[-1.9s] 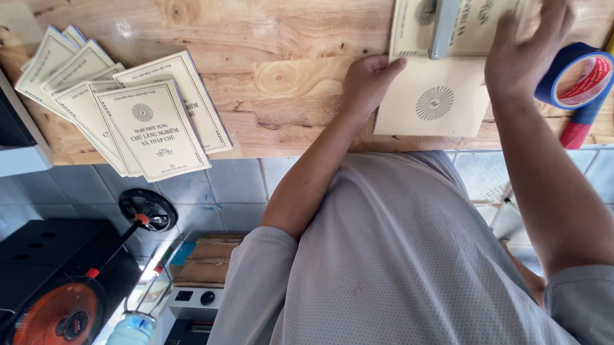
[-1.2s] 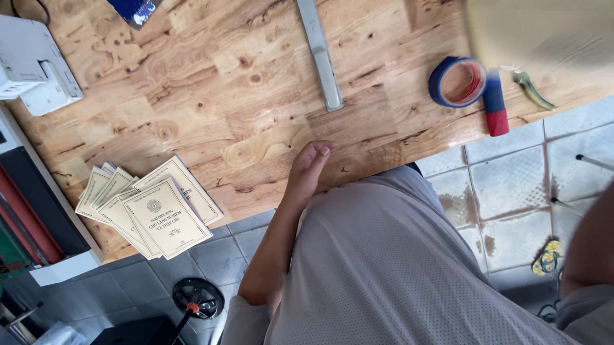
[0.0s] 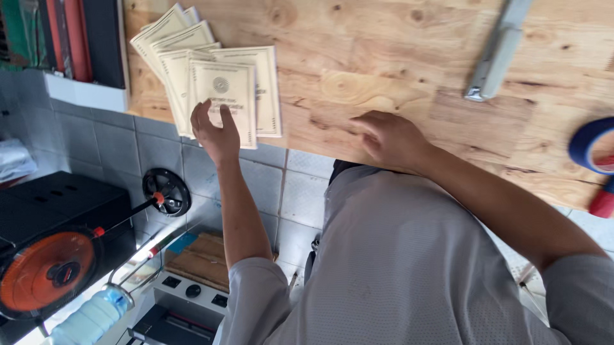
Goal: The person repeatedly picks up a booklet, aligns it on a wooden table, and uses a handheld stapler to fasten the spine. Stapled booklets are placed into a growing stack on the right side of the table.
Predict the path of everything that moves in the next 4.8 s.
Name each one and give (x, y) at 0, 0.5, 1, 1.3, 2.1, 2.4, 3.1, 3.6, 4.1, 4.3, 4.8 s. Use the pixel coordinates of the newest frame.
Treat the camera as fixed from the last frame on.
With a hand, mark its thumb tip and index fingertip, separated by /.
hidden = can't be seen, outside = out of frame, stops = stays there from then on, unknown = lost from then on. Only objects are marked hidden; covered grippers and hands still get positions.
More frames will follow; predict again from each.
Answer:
cream booklet: (223, 101) (278, 101) (352, 90) (357, 124) (363, 140) (365, 123) (385, 99) (388, 116) (424, 147) (435, 150) (439, 138)
left hand: (223, 108)/(209, 102) (271, 108)/(249, 109) (313, 110)/(316, 100) (317, 131)/(314, 96) (317, 141)/(313, 139) (320, 130)/(318, 126) (325, 113)/(325, 130) (341, 140)/(341, 134) (381, 155)/(383, 151) (392, 149)/(394, 150) (396, 139)/(396, 145)
right hand: (365, 138)/(352, 120) (301, 116)/(310, 87) (360, 126)/(349, 121) (366, 159)/(354, 154) (401, 152)/(395, 141) (405, 164)/(399, 143) (431, 148)/(430, 134) (409, 164)/(418, 148) (453, 183)/(452, 175) (471, 177)/(468, 169) (476, 159)/(468, 156)

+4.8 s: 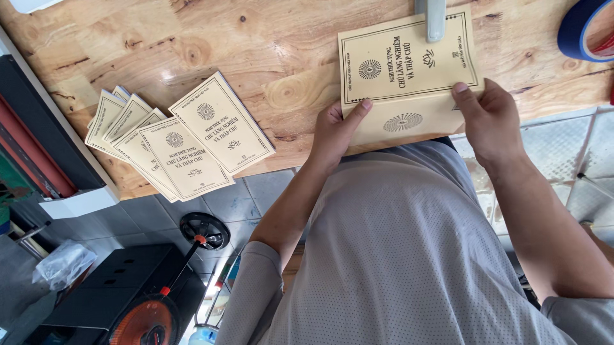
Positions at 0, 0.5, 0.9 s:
cream booklet: (409, 81) (398, 52) (406, 43)
left hand: (366, 104)/(371, 108) (363, 58)/(363, 66) (377, 46)/(373, 56)
right hand: (459, 85)/(450, 85) (444, 44)/(470, 34) (459, 30)/(480, 27)

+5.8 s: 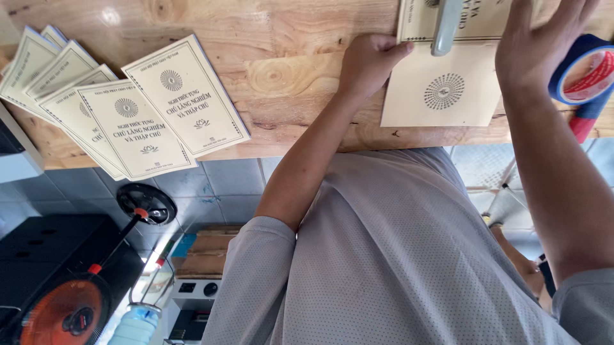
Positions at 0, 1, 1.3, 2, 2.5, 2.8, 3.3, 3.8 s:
cream booklet: (449, 53) outside stops
cream booklet: (186, 97) (186, 97) (186, 97) (232, 64) (259, 59) (268, 66) (330, 88) (389, 97)
left hand: (413, 46)/(404, 60) (294, 90)/(299, 82) (212, 102)/(213, 94) (221, 90)/(195, 89) (220, 71)/(186, 45) (236, 98)/(214, 87) (295, 135)/(295, 115) (340, 118)/(344, 114)

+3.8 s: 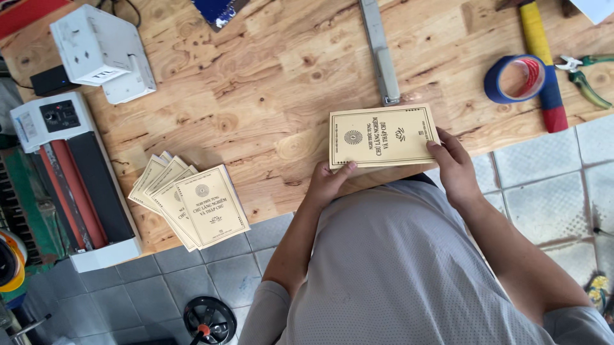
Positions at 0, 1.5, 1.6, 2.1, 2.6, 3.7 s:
cream booklet: (383, 137) (416, 130) (419, 127) (419, 129) (412, 129) (395, 138)
left hand: (354, 165)/(357, 164) (356, 167)/(364, 159) (357, 158)/(371, 156) (381, 161)/(380, 159) (382, 162)/(383, 162) (363, 149)/(366, 154)
right hand: (433, 142)/(436, 128) (475, 145)/(473, 143) (474, 128)/(463, 132) (460, 152)/(451, 145) (457, 152)/(446, 148) (437, 128)/(428, 132)

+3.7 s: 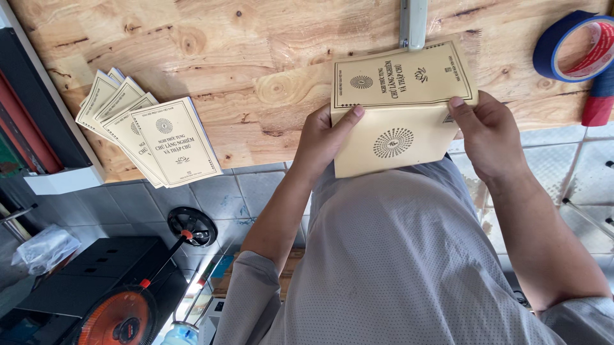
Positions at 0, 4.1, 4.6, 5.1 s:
cream booklet: (401, 105) (451, 53) (447, 55) (438, 43)
long grey stapler: (413, 24) hidden hidden outside
left hand: (359, 109)/(362, 114) (409, 37)/(409, 45) (415, 41)/(417, 52) (402, 38)/(404, 49)

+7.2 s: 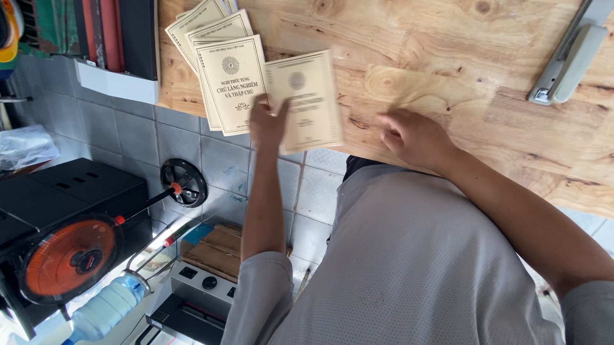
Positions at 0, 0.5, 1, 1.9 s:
cream booklet: (303, 101) (409, 117) (408, 125) (471, 157)
left hand: (291, 102)/(264, 96) (357, 114)/(350, 91) (368, 145)/(359, 121) (408, 185)/(411, 172)
right hand: (386, 137)/(383, 118) (452, 160)/(452, 163) (434, 170)/(453, 167) (496, 217)/(506, 205)

